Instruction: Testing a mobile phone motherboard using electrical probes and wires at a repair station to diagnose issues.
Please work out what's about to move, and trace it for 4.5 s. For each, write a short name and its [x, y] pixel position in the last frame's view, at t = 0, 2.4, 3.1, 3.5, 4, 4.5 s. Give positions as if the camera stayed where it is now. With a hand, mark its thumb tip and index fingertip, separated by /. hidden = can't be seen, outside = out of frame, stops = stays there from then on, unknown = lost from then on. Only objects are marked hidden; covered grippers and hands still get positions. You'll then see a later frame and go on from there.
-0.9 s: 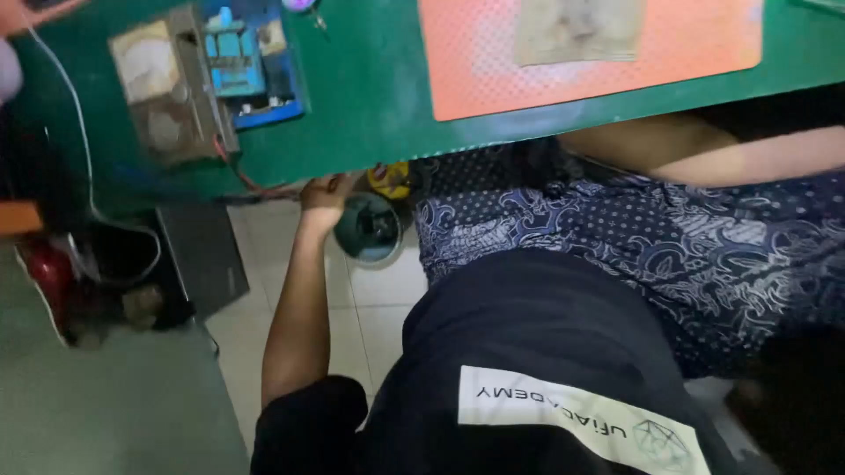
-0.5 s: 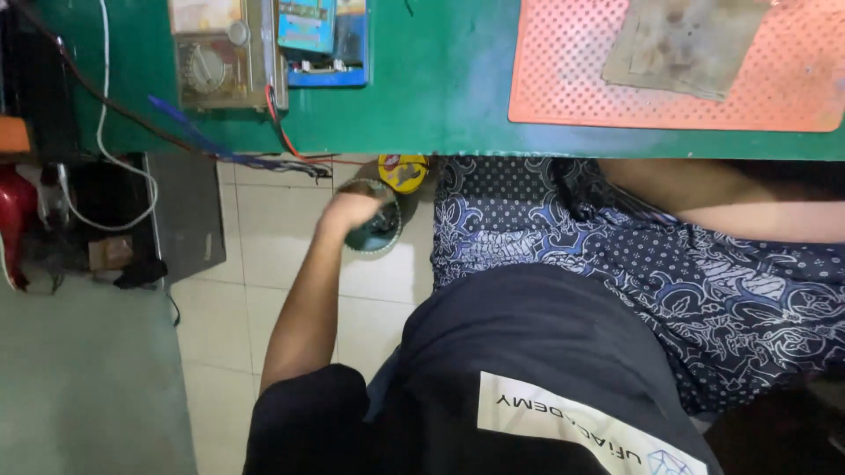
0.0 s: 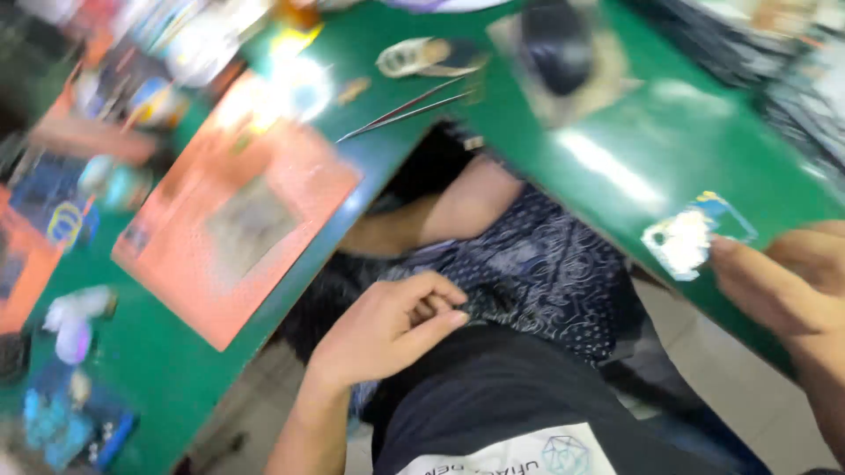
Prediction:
left hand: [463, 317]/[462, 308] outside outside outside outside outside

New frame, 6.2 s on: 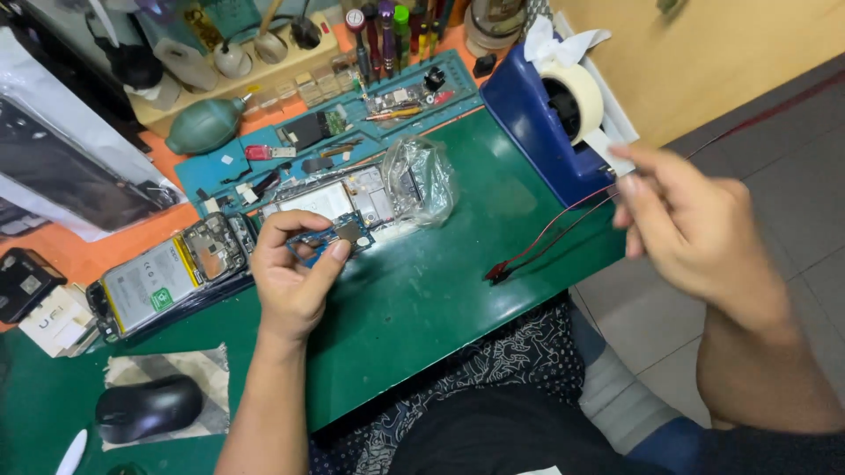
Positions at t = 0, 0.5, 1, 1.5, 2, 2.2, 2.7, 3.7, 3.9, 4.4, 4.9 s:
blue phone motherboard: [333, 240] [346, 245] [346, 244] [346, 248] [348, 248] [348, 247] [357, 244] [378, 263] stops
small piece of white tape: hidden hidden hidden [634, 170] [628, 179] [625, 179] [621, 202] [400, 253] [399, 256] [397, 257] [403, 261]
left hand: [340, 243]/[322, 228] [356, 247]/[340, 232] [356, 248]/[340, 233] [357, 248]/[342, 232] [360, 249]/[344, 233] [358, 248]/[342, 232] [359, 247]/[343, 229] [396, 267]/[376, 248] [396, 267]/[376, 252] [398, 272]/[378, 256] [389, 270]/[375, 266]
right hand: [629, 194]/[612, 170] [638, 152]/[630, 159] [642, 153]/[636, 171] [657, 174]/[648, 183] [642, 175]/[634, 188] [638, 181]/[630, 188] [623, 208]/[613, 208] [410, 245]/[418, 254] [405, 250]/[415, 256] [401, 250]/[412, 258] [412, 259]/[416, 253]

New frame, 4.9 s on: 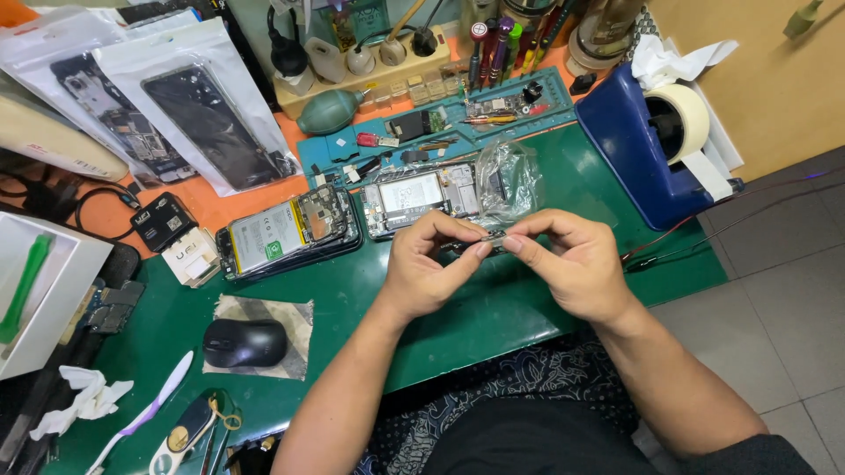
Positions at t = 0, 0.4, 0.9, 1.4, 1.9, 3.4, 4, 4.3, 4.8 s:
blue phone motherboard: [478, 243] [466, 240] [451, 240] [439, 226] [441, 231] [449, 229] [489, 258] [493, 282] [508, 282]
red alligator clip lead: [663, 235] [663, 235] [663, 235] [663, 235] [663, 235] [603, 268] [598, 281] [663, 400] [636, 339]
black alligator clip lead: [669, 256] [617, 270] [636, 272] [629, 181] [607, 180] [591, 180] [540, 238] [607, 213] [586, 242]
small piece of white tape: [498, 241] [487, 236] hidden hidden hidden hidden hidden hidden [522, 281]
left hand: [485, 247]/[473, 241] [478, 236]/[476, 218] [474, 242]/[466, 232] [456, 221]/[444, 209] [465, 216]/[452, 201] [470, 244]/[458, 214] [496, 286]/[491, 248] [503, 291]/[495, 263] [515, 403]/[505, 380]
right hand: [507, 240]/[511, 236] [632, 260]/[631, 259] [632, 287]/[628, 270] [499, 203]/[491, 186] [490, 190]/[488, 184] [610, 282]/[600, 267] [618, 292]/[581, 279] [694, 395]/[633, 369] [657, 326]/[630, 308]

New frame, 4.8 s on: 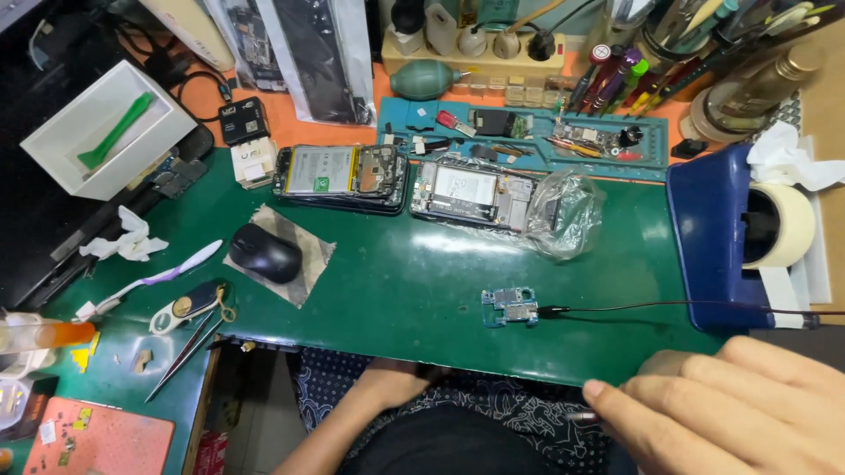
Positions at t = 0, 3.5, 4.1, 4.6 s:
red alligator clip lead: [588, 417] [599, 284] [595, 287] [586, 299]
left hand: [467, 422]/[469, 397] [114, 157]/[99, 117] [120, 155]/[118, 169] [137, 187]/[131, 164]
right hand: [610, 414]/[593, 386] [610, 307]/[590, 271] [613, 306]/[586, 272] [603, 315]/[574, 288]

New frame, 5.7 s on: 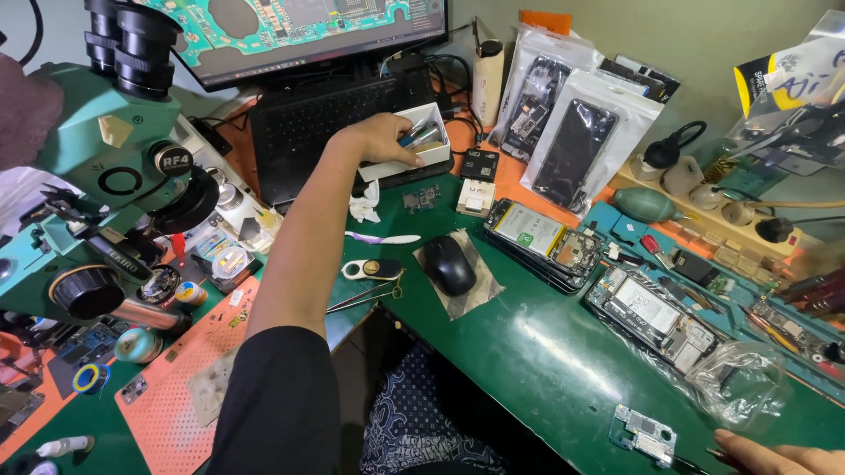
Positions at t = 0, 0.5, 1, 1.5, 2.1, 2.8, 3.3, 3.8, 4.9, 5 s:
blue phone motherboard: [643, 435] [643, 435] [643, 435] [643, 435] [643, 435] [643, 435] [643, 435] [724, 425] [832, 308] [822, 302]
red alligator clip lead: [722, 457] [720, 454] [835, 393] outside outside outside outside outside outside outside
black alligator clip lead: [691, 467] [691, 467] [691, 467] [691, 467] [691, 467] [691, 467] [691, 467] outside outside outside
small piece of white tape: [656, 450] [656, 450] [656, 450] [656, 450] [656, 450] [656, 450] [656, 450] hidden outside outside
thin metal probe tool: [422, 133] [412, 131] [595, 146] outside outside outside outside outside outside outside
left hand: [422, 166]/[404, 152] [412, 137]/[413, 142] [605, 150]/[566, 130] outside/[784, 290] outside [713, 419]/[704, 384] [650, 453]/[655, 388] [758, 442]/[760, 424] [805, 277]/outside [753, 271]/outside
right hand: outside/[714, 434] [728, 471]/[710, 427] [804, 375]/[823, 353] outside outside outside unknown

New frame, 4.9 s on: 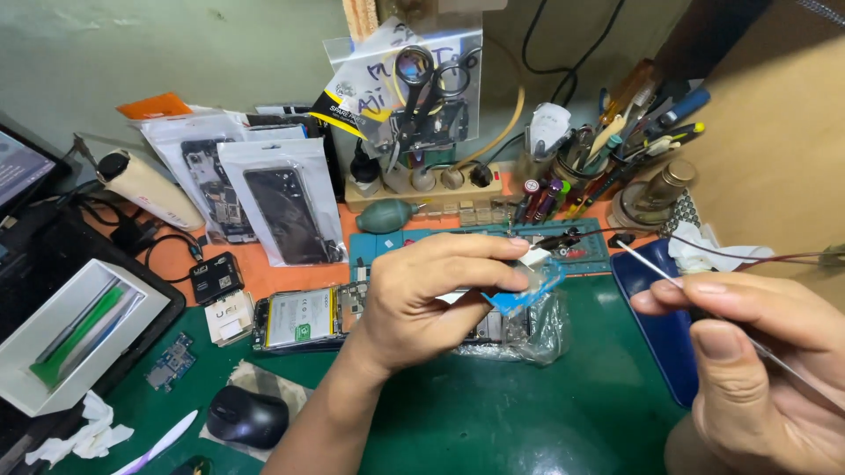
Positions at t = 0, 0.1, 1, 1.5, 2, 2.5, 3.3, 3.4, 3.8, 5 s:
blue phone motherboard: [524, 280] [516, 279] [513, 274] [513, 277] [511, 281] [514, 282] [535, 326] [535, 331] [537, 336] [524, 307]
red alligator clip lead: [799, 257] [798, 268] [789, 395] [795, 408] [794, 409] [802, 416] outside outside outside outside
black alligator clip lead: [634, 231] [634, 203] [661, 223] [667, 222] [666, 223] [674, 223] outside outside outside [715, 248]
small piece of white tape: [535, 257] [533, 258] [539, 264] [539, 266] [538, 268] [543, 270] [574, 317] [575, 323] [578, 326] [559, 297]
thin metal probe tool: [733, 327] [721, 348] [632, 394] [628, 399] [626, 401] [632, 402] [689, 456] [693, 463] outside [673, 446]
left hand: [486, 279]/[520, 282] [452, 299]/[506, 288] [517, 314]/[499, 237] [517, 314]/[499, 243] [516, 316]/[500, 244] [517, 316]/[499, 245] [525, 349]/[509, 272] [526, 350]/[510, 276] [527, 353]/[508, 272] [520, 340]/[501, 261]
right hand: [712, 319]/[709, 293] [698, 342]/[677, 307] [578, 371]/[560, 349] [567, 369]/[556, 351] [571, 371]/[558, 354] [574, 368]/[556, 356] [596, 419]/[569, 390] [597, 425]/[565, 395] [613, 440]/[585, 413] [597, 408]/[568, 380]

